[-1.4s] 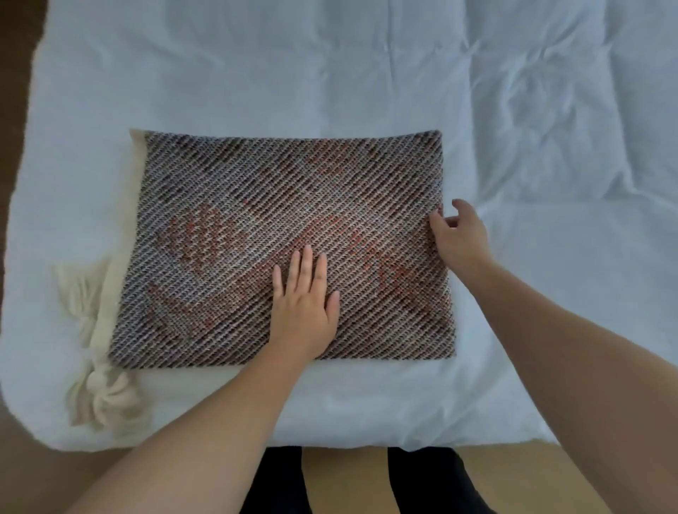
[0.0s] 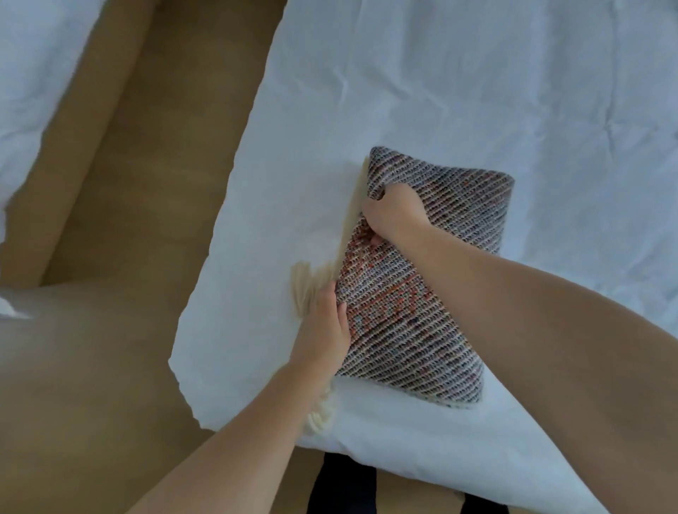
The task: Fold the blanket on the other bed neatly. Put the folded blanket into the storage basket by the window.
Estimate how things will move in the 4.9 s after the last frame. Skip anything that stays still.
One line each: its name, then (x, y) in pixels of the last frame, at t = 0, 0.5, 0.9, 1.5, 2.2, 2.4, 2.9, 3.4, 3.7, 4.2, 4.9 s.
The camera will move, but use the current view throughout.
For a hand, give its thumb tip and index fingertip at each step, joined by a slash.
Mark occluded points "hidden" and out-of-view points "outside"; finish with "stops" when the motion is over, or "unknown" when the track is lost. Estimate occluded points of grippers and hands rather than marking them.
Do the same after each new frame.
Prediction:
left hand: (344, 296)/(337, 274) (373, 227)/(372, 192) (395, 202)/(387, 173) (386, 265)/(373, 232) (372, 264)/(334, 234) (373, 239)/(337, 223) (410, 245)/(395, 231) unknown
right hand: (371, 194)/(377, 199) (420, 186)/(425, 169) (419, 209)/(443, 181) (413, 264)/(433, 236) (459, 322)/(495, 304) (456, 300)/(495, 277) (471, 278)/(486, 270) unknown

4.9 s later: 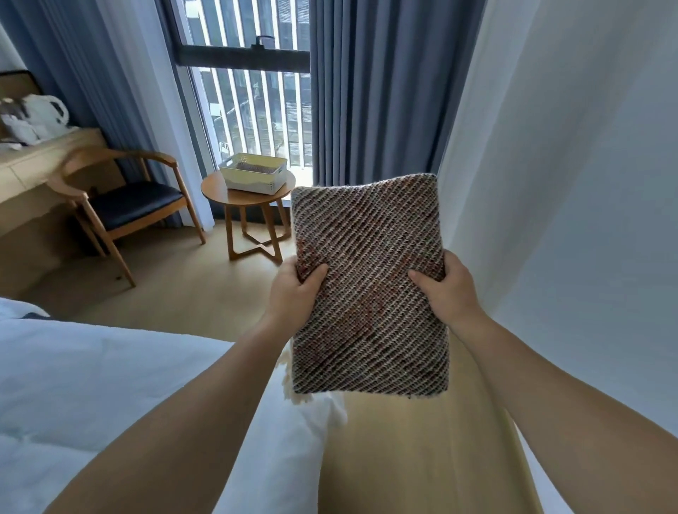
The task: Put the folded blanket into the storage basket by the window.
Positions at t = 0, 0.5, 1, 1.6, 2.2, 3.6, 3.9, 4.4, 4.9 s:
woven patterned blanket with tassels: (369, 288) (382, 212) (376, 169) (329, 133) (316, 120) (255, 153) (258, 163) (258, 172) (254, 166)
left hand: (324, 264)/(316, 259) (352, 194)/(342, 191) (351, 157)/(341, 156) (310, 124)/(306, 121) (299, 110)/(294, 110) (241, 152)/(238, 159) (242, 164)/(240, 169) (247, 168)/(238, 171) (260, 168)/(250, 169)
right hand: (407, 267)/(420, 247) (407, 198)/(413, 188) (393, 155)/(394, 147) (342, 122)/(344, 116) (323, 110)/(323, 106) (254, 145)/(254, 144) (255, 156)/(255, 156) (249, 163)/(243, 161) (267, 167)/(263, 169)

